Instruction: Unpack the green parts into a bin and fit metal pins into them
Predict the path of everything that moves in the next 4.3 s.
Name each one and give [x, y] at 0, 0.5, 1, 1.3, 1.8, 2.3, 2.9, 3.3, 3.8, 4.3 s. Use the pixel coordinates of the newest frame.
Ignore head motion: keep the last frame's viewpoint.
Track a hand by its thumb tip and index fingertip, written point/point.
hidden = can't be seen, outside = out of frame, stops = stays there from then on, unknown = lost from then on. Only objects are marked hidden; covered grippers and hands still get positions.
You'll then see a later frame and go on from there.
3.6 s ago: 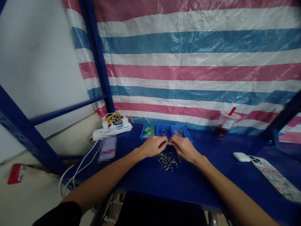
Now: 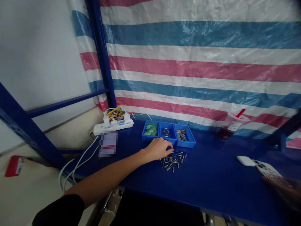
thin metal pin: hidden [175, 152] [170, 138] [172, 136] [170, 138] stops
left hand: [173, 150]/[172, 149] [171, 152]/[170, 151] [169, 142]/[168, 140] [168, 137]/[168, 136] [169, 140]/[170, 139] [167, 137]/[168, 137] [168, 137]/[169, 138] [168, 138]/[168, 139] stops

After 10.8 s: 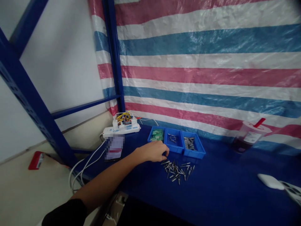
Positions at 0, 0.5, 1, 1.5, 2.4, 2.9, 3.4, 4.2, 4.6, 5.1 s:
thin metal pin: hidden hidden [175, 152] [176, 148] [177, 145] [176, 145] [175, 145] [176, 147] [176, 145] [179, 144]
left hand: [166, 158]/[167, 158] [166, 158]/[167, 161] [171, 154]/[171, 153] [174, 151]/[173, 151] [175, 147]/[177, 148] [174, 146]/[174, 148] stops

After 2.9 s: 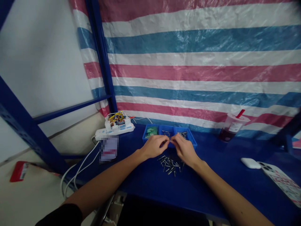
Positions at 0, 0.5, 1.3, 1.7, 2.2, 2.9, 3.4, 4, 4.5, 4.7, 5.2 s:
pile of metal pins: [171, 164] [171, 164] [171, 164] [171, 164] [171, 164] [171, 164] [171, 164] [175, 169] [174, 165] [173, 163] [172, 160]
left hand: [168, 142]/[169, 143] [168, 142]/[167, 145] [168, 142]/[167, 146] [168, 142]/[167, 145] [168, 141]/[168, 144] [171, 156]/[173, 156] [173, 156]/[175, 155] [184, 183]/[194, 178] [181, 171]/[189, 169] [182, 176]/[190, 173] [179, 166]/[180, 163]
right hand: [173, 141]/[170, 142] [172, 142]/[170, 141] [172, 142]/[169, 141] [173, 141]/[170, 142] [177, 138]/[174, 140] [175, 138]/[173, 137] [180, 151]/[178, 152] [183, 155]/[180, 157] [182, 149]/[179, 150] [180, 144]/[179, 145] [176, 140]/[175, 141]

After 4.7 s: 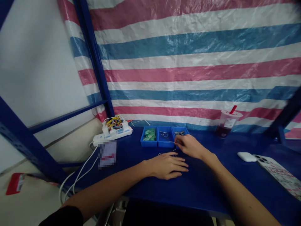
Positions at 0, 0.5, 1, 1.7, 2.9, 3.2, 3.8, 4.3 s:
pile of metal pins: [172, 164] [171, 161] [170, 160] [167, 160] stops
left hand: [182, 175]/[190, 172] [178, 166]/[179, 163] [177, 164]/[178, 163] [166, 143]/[166, 142] [165, 142]/[166, 142] [165, 142]/[165, 142] [165, 142]/[166, 142] [168, 143]/[168, 144]
right hand: [178, 144]/[177, 145] [174, 141]/[173, 141] [174, 140]/[173, 140] [174, 140]/[173, 142] [174, 143]/[173, 144] [174, 143]/[173, 144] [173, 142]/[172, 144] [171, 143]/[169, 145]

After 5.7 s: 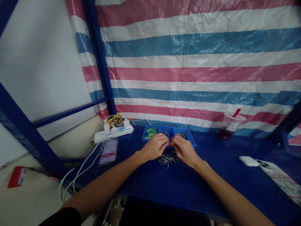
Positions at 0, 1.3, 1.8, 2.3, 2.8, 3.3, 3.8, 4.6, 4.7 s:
thin metal pin: [170, 143] [173, 137] hidden hidden hidden hidden hidden hidden hidden
left hand: [169, 143]/[170, 145] [168, 141]/[168, 142] [173, 160]/[175, 158] [171, 160]/[171, 160] [171, 154]/[168, 154] [171, 158]/[170, 157] [169, 144]/[168, 143] stops
right hand: [173, 144]/[171, 147] [180, 136]/[177, 137] [180, 135]/[177, 134] [174, 143]/[169, 142] stops

